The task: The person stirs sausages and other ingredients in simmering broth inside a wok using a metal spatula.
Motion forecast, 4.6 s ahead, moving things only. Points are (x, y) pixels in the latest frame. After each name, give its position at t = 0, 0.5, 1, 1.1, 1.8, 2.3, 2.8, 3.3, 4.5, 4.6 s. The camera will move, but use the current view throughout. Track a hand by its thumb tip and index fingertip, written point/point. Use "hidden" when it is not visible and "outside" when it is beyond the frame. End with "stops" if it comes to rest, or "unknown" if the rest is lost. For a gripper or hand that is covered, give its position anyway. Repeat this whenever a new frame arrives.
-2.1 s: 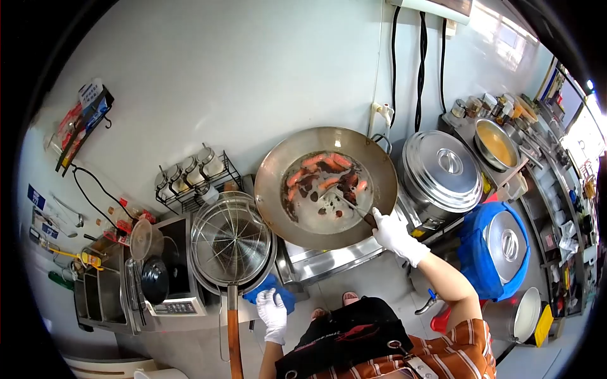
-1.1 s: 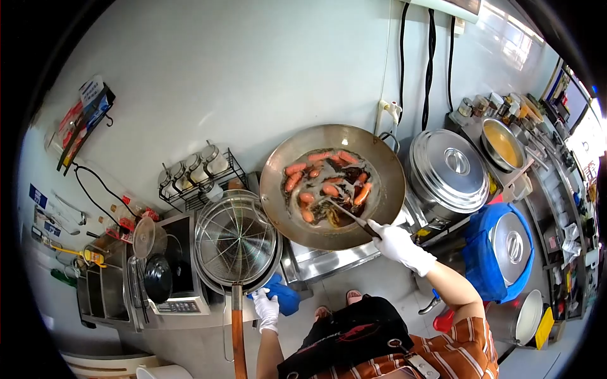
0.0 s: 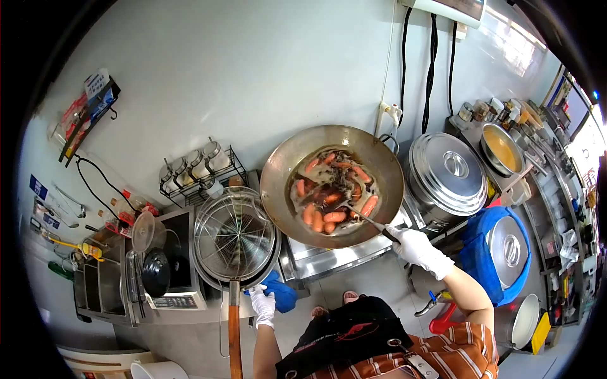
metal spatula with wooden handle: (366, 219) (342, 192) (367, 199) (370, 206) (391, 219) (372, 223) (338, 202) (355, 190) (351, 186) (355, 188)
right hand: (398, 242)/(388, 224) (367, 215)/(360, 201) (394, 225)/(386, 208) (399, 231)/(390, 214) (430, 254)/(424, 233) (404, 253)/(398, 235) (360, 226)/(357, 211) (383, 217)/(377, 203) (374, 212)/(368, 197) (383, 216)/(376, 201)

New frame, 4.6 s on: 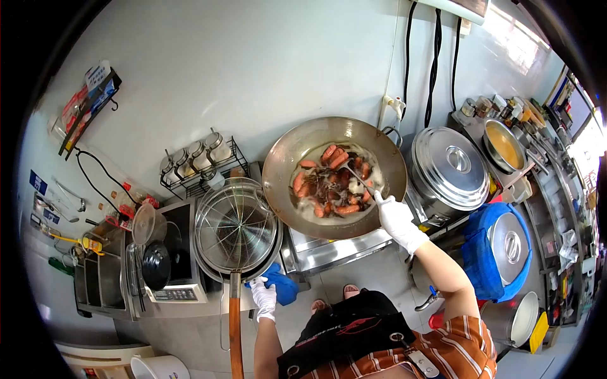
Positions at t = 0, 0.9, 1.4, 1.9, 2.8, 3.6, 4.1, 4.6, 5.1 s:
metal spatula with wooden handle: (358, 179) (339, 190) (361, 191) (372, 205) (400, 210) (339, 193) (363, 188) (344, 207) (350, 177)
right hand: (386, 208)/(380, 193) (364, 216)/(358, 201) (386, 214)/(379, 200) (401, 234)/(395, 215) (439, 248)/(434, 227) (363, 218)/(360, 203) (391, 216)/(386, 199) (376, 234)/(372, 217) (376, 204)/(371, 189)

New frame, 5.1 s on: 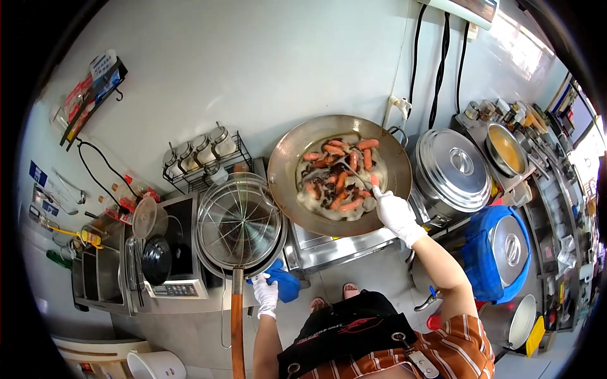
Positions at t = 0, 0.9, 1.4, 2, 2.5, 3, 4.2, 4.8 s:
metal spatula with wooden handle: (357, 175) (343, 188) (361, 175) (401, 194) (397, 212) (358, 205) (362, 198) (359, 198)
right hand: (382, 203)/(377, 187) (367, 214)/(364, 199) (381, 201)/(379, 184) (435, 231)/(433, 211) (432, 247)/(428, 228) (386, 236)/(384, 217) (384, 233)/(386, 217) (389, 250)/(386, 253)

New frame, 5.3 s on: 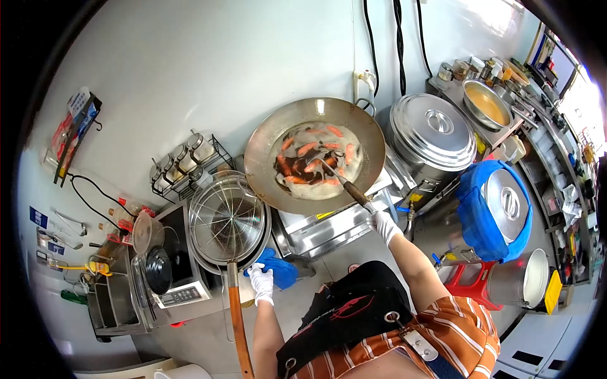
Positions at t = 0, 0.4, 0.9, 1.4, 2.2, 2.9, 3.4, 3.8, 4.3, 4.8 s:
metal spatula with wooden handle: (336, 173) (336, 173) (336, 173) (336, 173) (336, 173) (336, 173) (336, 173) (335, 167) (371, 176) (329, 180)
right hand: (372, 209)/(368, 213) (372, 193)/(364, 197) (370, 193)/(365, 196) (367, 193)/(364, 196) (364, 194)/(364, 198) (364, 194)/(366, 194) (395, 188)/(398, 178) (359, 192)/(355, 182) (415, 209)/(399, 186) (358, 207)/(346, 187)

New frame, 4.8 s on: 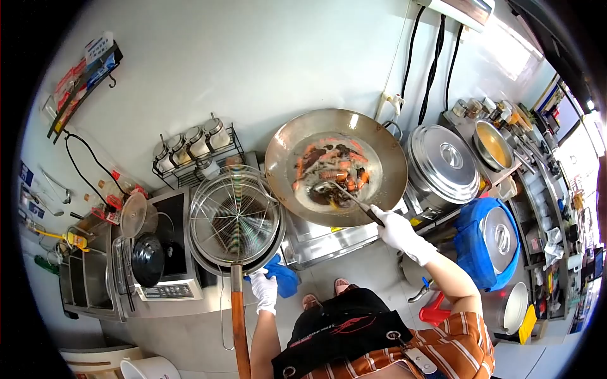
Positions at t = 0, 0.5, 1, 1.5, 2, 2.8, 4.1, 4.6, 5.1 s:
metal spatula with wooden handle: (350, 195) (352, 165) (373, 199) (339, 183) (362, 175) (344, 184) (393, 202) (349, 193) (354, 167)
right hand: (383, 226)/(374, 205) (383, 194)/(373, 177) (411, 228)/(399, 207) (374, 207)/(363, 190) (397, 201)/(386, 185) (377, 209)/(367, 191) (435, 237)/(426, 216) (385, 222)/(376, 204) (384, 196)/(377, 179)

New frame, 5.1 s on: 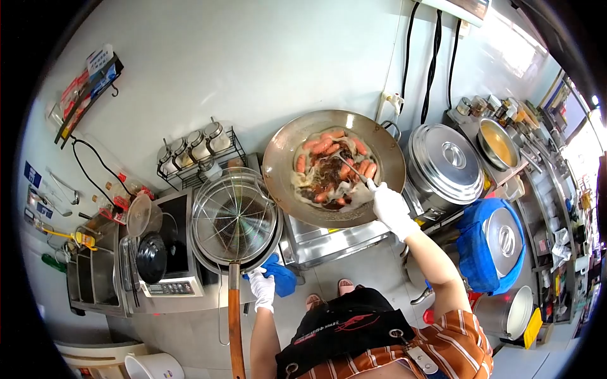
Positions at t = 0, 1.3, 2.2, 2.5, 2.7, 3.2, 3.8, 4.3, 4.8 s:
metal spatula with wooden handle: (352, 168) (355, 164) (389, 187) (394, 198) (400, 200) (371, 203) (343, 166) (370, 186) (348, 193)
right hand: (379, 197)/(372, 180) (380, 189)/(373, 174) (430, 224)/(421, 201) (438, 236)/(429, 213) (443, 238)/(434, 214) (406, 235)/(397, 216) (366, 196)/(362, 180) (398, 212)/(388, 192) (380, 221)/(370, 203)

